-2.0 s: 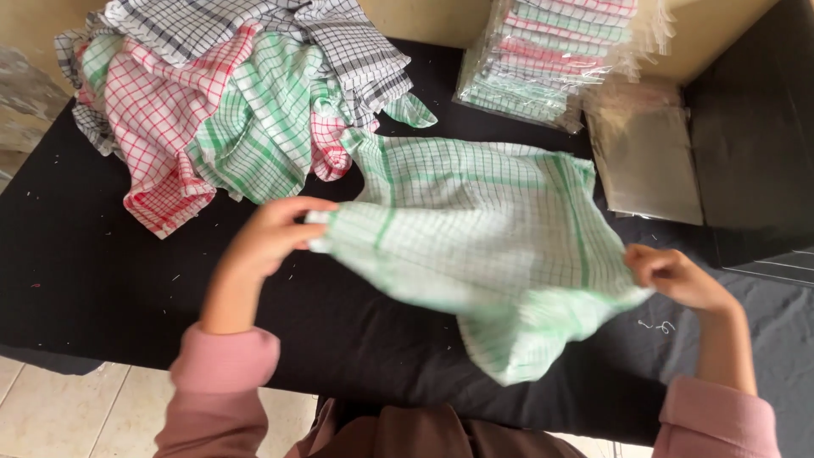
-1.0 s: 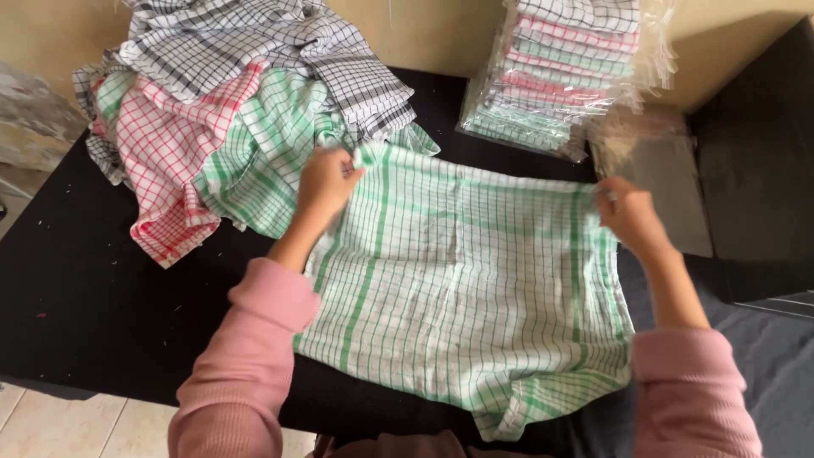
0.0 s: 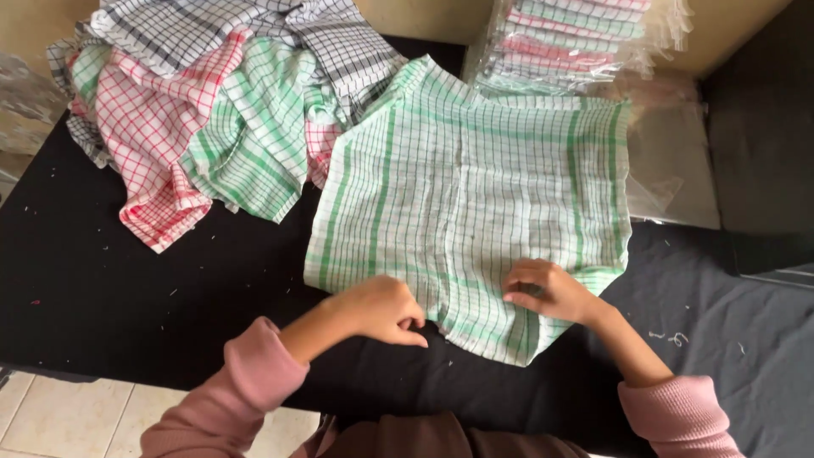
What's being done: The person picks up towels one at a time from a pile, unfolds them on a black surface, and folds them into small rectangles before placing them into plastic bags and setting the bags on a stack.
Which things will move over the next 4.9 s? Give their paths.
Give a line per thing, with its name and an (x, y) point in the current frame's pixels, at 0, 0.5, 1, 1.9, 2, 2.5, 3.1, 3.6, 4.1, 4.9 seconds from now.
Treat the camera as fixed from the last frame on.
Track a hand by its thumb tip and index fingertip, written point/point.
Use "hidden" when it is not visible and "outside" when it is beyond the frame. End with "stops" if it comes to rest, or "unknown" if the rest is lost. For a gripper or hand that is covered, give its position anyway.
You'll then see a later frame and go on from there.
green and white checked towel: (473, 210) (478, 206) (476, 204) (469, 207) (470, 199) (470, 182) (469, 184) (467, 223) (465, 233) (470, 233)
left hand: (425, 339)/(412, 326) (442, 285)/(433, 252) (379, 271)/(371, 271) (308, 254)/(324, 247) (318, 205)/(327, 197) (341, 158)/(333, 156) (327, 205)/(306, 223) (305, 247)/(293, 265) (424, 290)/(422, 275) (370, 195)/(367, 181)
right hand: (502, 296)/(504, 294) (526, 318)/(549, 331) (571, 346)/(571, 340) (632, 314)/(634, 306) (627, 267)/(633, 254) (604, 206)/(623, 201) (610, 248)/(627, 265) (632, 299)/(631, 305) (532, 284)/(532, 268) (542, 240)/(544, 227)

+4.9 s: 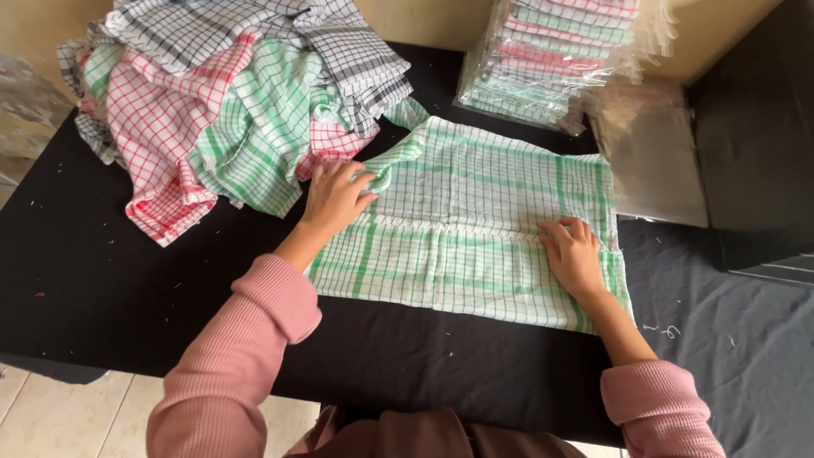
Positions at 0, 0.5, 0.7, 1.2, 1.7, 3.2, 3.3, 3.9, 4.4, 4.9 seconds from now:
green and white checked towel: (471, 229) (472, 224) (468, 222) (467, 216) (468, 215) (465, 217) (465, 218) (467, 250) stops
left hand: (373, 192)/(371, 179) (374, 180)/(367, 171) (369, 217)/(367, 203) (361, 199)/(354, 193) (456, 282)/(462, 268) (374, 143)/(380, 133) (364, 147)/(372, 130) (328, 249)/(332, 238) (302, 254)/(314, 245) (285, 263)/(305, 256)
right hand: (540, 238)/(542, 226) (544, 239)/(550, 228) (563, 245)/(574, 238) (569, 230)/(580, 227) (461, 267)/(461, 237) (568, 163)/(569, 143) (573, 167)/(576, 157) (609, 280)/(605, 276) (612, 312)/(606, 304) (606, 326)/(603, 316)

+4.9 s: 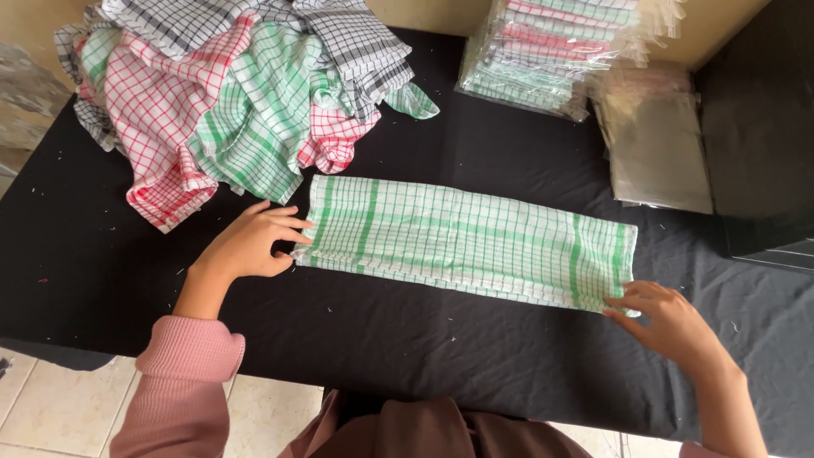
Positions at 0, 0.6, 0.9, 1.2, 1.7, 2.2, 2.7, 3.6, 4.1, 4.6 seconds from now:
green and white checked towel: (467, 243) (468, 243) (469, 244) (470, 241) (466, 242) (468, 246) (468, 240) (484, 241) (511, 247) (507, 245)
left hand: (288, 252)/(308, 245) (455, 232)/(465, 204) (420, 227)/(423, 195) (362, 209)/(351, 180) (440, 219)/(446, 191) (345, 201)/(308, 189) (328, 196)/(314, 208) (355, 210)/(351, 178) (443, 258)/(431, 219) (457, 288)/(453, 271)
right hand: (611, 314)/(607, 305) (462, 218)/(463, 195) (514, 228)/(521, 201) (583, 236)/(601, 212) (496, 222)/(501, 192) (599, 236)/(640, 226) (619, 230)/(629, 243) (441, 188)/(429, 182) (435, 204)/(443, 186) (432, 179)/(421, 175)

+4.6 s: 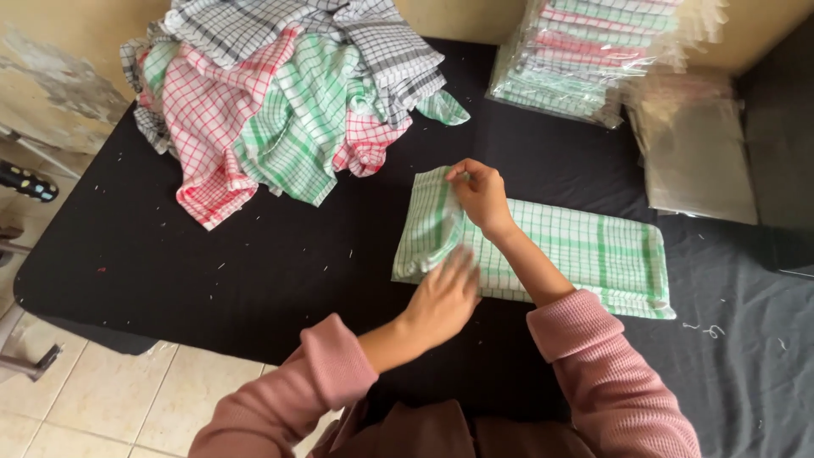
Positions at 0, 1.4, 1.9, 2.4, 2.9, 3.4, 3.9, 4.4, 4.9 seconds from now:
green and white checked towel: (532, 251) (540, 256) (539, 251) (539, 251) (539, 252) (536, 255) (538, 253) (576, 255) (580, 261)
left hand: (480, 293)/(477, 275) (420, 279)/(434, 257) (456, 189)/(464, 186) (463, 209)/(461, 200) (480, 323)/(490, 290) (480, 330)/(507, 293) (445, 242)/(428, 203) (553, 229)/(550, 210) (572, 260)/(566, 239)
right hand: (456, 185)/(446, 181) (493, 220)/(486, 205) (490, 247)/(526, 216) (493, 255)/(501, 240) (432, 244)/(417, 221) (445, 206)/(437, 182) (489, 212)/(489, 194) (544, 212)/(521, 202) (572, 213)/(554, 216)

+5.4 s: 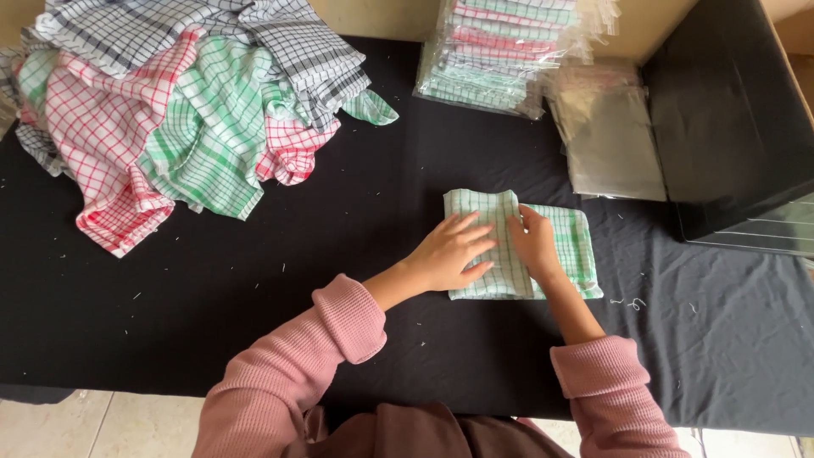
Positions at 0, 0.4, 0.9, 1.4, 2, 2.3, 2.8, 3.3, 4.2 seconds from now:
green and white checked towel: (519, 249) (521, 250) (520, 250) (525, 248) (483, 239) (483, 242) stops
left hand: (492, 264)/(495, 245) (488, 276)/(497, 244) (489, 298)/(485, 249) (470, 263)/(471, 232) (489, 240)/(476, 198) (503, 236)/(495, 196) (491, 279)/(495, 247) (501, 276)/(499, 249) (516, 309)/(514, 283)
right hand: (510, 217)/(520, 208) (506, 220)/(518, 204) (473, 238)/(462, 210) (500, 216)/(503, 200) (495, 207)/(469, 197) (497, 204)/(471, 208) (493, 209)/(492, 206) (496, 212)/(506, 197) (456, 198)/(450, 181)

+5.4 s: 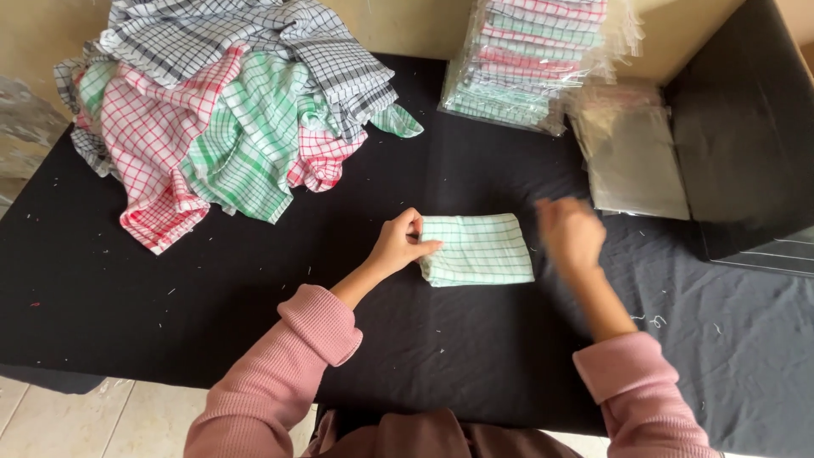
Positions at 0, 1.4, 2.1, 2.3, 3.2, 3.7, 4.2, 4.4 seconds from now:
clear plastic bag: (630, 151) (600, 177) (627, 153) (627, 153) (548, 189) (613, 164) (605, 155) (503, 174)
clear plastic bag: hidden hidden hidden hidden (549, 195) (590, 182) (610, 194) (610, 194)
left hand: (437, 243)/(417, 231) (437, 230)/(436, 227) (432, 236)/(433, 233) (434, 238)/(436, 232) (457, 204)/(459, 206) (455, 208)/(460, 208) (454, 207)/(462, 207) (471, 197)/(451, 177)
right hand: (544, 204)/(558, 213) (553, 211)/(576, 210) (608, 189)/(613, 200) (620, 196)/(620, 210) (528, 211)/(522, 203) (624, 202)/(618, 201) (610, 190)/(605, 189) (522, 214)/(508, 208)

